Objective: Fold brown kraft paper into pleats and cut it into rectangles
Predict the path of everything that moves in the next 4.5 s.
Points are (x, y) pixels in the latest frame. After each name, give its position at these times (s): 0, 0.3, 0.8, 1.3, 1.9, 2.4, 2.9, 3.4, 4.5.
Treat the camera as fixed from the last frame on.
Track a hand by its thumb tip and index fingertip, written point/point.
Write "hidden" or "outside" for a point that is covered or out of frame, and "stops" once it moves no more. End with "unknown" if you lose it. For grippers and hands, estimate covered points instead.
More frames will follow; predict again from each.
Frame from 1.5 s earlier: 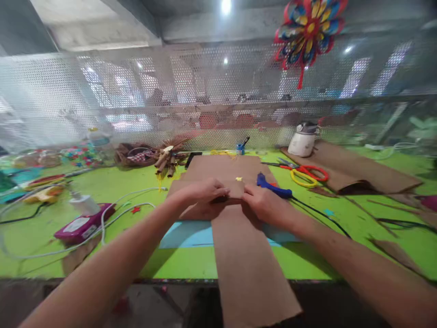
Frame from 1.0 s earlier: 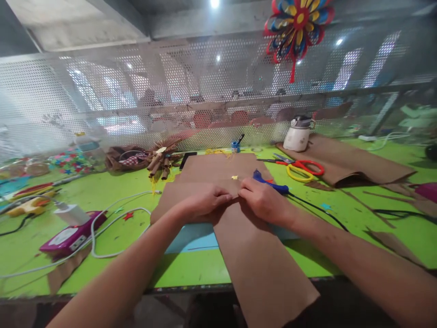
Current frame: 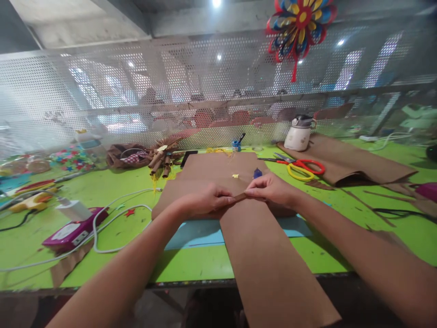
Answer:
long brown kraft paper strip: (266, 262) (263, 263) (261, 259) (248, 265) (249, 262) (257, 258) (238, 255) (237, 257) (246, 258)
left hand: (237, 202)/(228, 212) (237, 201)/(226, 211) (236, 199)/(226, 210) (241, 200)/(237, 206) (229, 198)/(224, 206) (238, 203)/(235, 207) (227, 176)/(234, 187) (229, 199)/(230, 200) (230, 206)/(229, 206)
right hand: (245, 194)/(249, 199) (245, 193)/(249, 197) (245, 196)/(246, 201) (242, 198)/(249, 205) (247, 192)/(256, 199) (252, 210)/(238, 199) (242, 196)/(241, 203) (239, 200)/(236, 202) (237, 205)/(235, 207)

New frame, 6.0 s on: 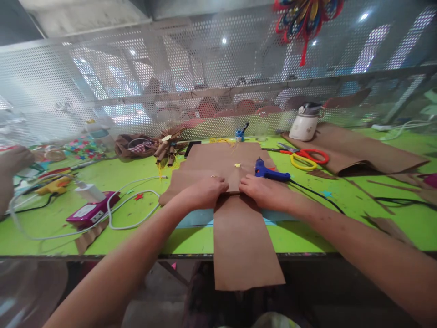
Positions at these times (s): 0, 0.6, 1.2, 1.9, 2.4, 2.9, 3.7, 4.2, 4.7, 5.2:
long brown kraft paper strip: (243, 241) (249, 230) (246, 236) (247, 237) (249, 238) (245, 237) (242, 238) (225, 235) (233, 236) (239, 234)
left hand: (221, 194)/(221, 197) (236, 178)/(229, 189) (235, 185)/(234, 193) (235, 187)/(231, 193) (230, 189)/(221, 197) (229, 188)/(225, 195) (227, 178)/(224, 187) unknown
right hand: (249, 192)/(247, 197) (245, 180)/(243, 186) (243, 185)/(235, 179) (243, 183)/(246, 189) (243, 184)/(244, 189) (243, 184)/(246, 191) (248, 180)/(235, 169) (244, 182)/(238, 183) (235, 189)/(232, 190) (238, 192)/(235, 193)

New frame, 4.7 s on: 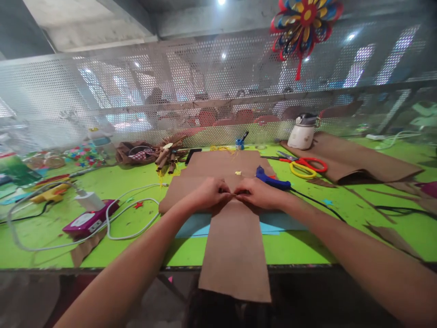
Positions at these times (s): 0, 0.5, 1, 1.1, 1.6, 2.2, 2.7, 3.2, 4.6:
long brown kraft paper strip: (236, 247) (242, 244) (239, 243) (239, 244) (240, 245) (246, 237) (251, 242) stops
left hand: (233, 196)/(230, 199) (228, 200)/(228, 202) (224, 203)/(225, 204) (222, 202)/(224, 204) (217, 204)/(222, 205) (231, 188)/(224, 201) (233, 195)/(232, 199) (234, 198)/(234, 201) (231, 195)/(230, 202)
right hand: (237, 197)/(234, 199) (239, 201)/(237, 201) (242, 200)/(241, 204) (244, 200)/(243, 204) (248, 203)/(247, 206) (246, 190)/(240, 195) (242, 192)/(234, 193) (240, 190)/(237, 191) (245, 191)/(239, 193)

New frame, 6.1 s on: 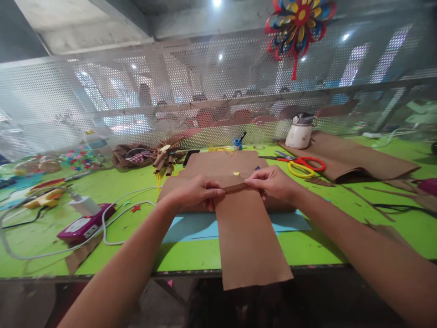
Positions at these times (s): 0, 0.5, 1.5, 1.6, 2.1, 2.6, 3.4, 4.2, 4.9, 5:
long brown kraft paper strip: (249, 236) (260, 248) (236, 243) (237, 241) (238, 239) (243, 238) (243, 239) (244, 235) (248, 237) (248, 238)
left hand: (228, 195)/(223, 203) (230, 195)/(225, 203) (234, 198)/(233, 200) (232, 198)/(229, 201) (226, 201)/(225, 202) (224, 203)/(226, 203) (218, 206)/(222, 207) (225, 190)/(219, 201) (234, 195)/(224, 204) (234, 196)/(228, 204)
right hand: (244, 184)/(249, 191) (249, 196)/(233, 179) (238, 198)/(234, 199) (236, 198)/(232, 199) (237, 200)/(234, 200) (239, 201)/(237, 204) (248, 201)/(245, 205) (246, 191)/(241, 196) (244, 192)/(236, 188) (245, 193)/(236, 183)

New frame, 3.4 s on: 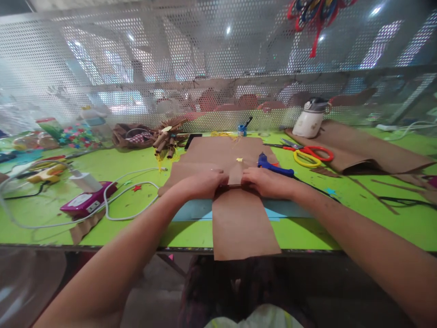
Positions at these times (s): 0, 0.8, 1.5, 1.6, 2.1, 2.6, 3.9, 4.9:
long brown kraft paper strip: (242, 222) (243, 219) (247, 220) (247, 221) (247, 219) (245, 216) (243, 221) (244, 231)
left hand: (218, 190)/(222, 191) (226, 174)/(219, 185) (236, 179)/(224, 188) (236, 180)/(229, 188) (235, 180)/(234, 183) (233, 180)/(232, 184) (237, 179)/(233, 186) (229, 175)/(226, 183)
right hand: (249, 186)/(245, 191) (248, 177)/(243, 182) (246, 177)/(238, 173) (248, 178)/(238, 168) (246, 176)/(246, 177) (245, 177)/(241, 178) (244, 178)/(248, 186) (253, 170)/(240, 163)

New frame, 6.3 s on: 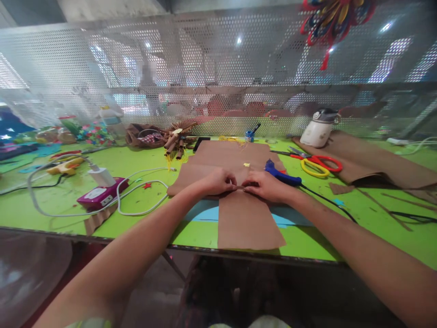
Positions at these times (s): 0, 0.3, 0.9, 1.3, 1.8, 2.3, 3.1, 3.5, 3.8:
long brown kraft paper strip: (247, 220) (248, 218) (244, 199) (244, 222) (250, 223) (259, 220) (251, 227) (250, 223) (249, 223)
left hand: (236, 188)/(234, 190) (235, 190)/(233, 191) (218, 190)/(227, 193) (222, 193)/(227, 193) (235, 183)/(227, 190) (243, 184)/(238, 193) (244, 189)/(245, 191) stops
right hand: (245, 188)/(241, 188) (244, 189)/(243, 190) (252, 190)/(249, 192) (255, 192)/(251, 194) (254, 187)/(249, 190) (254, 181)/(247, 185) (251, 184)/(251, 190) (252, 184)/(250, 189) (250, 188)/(248, 192)

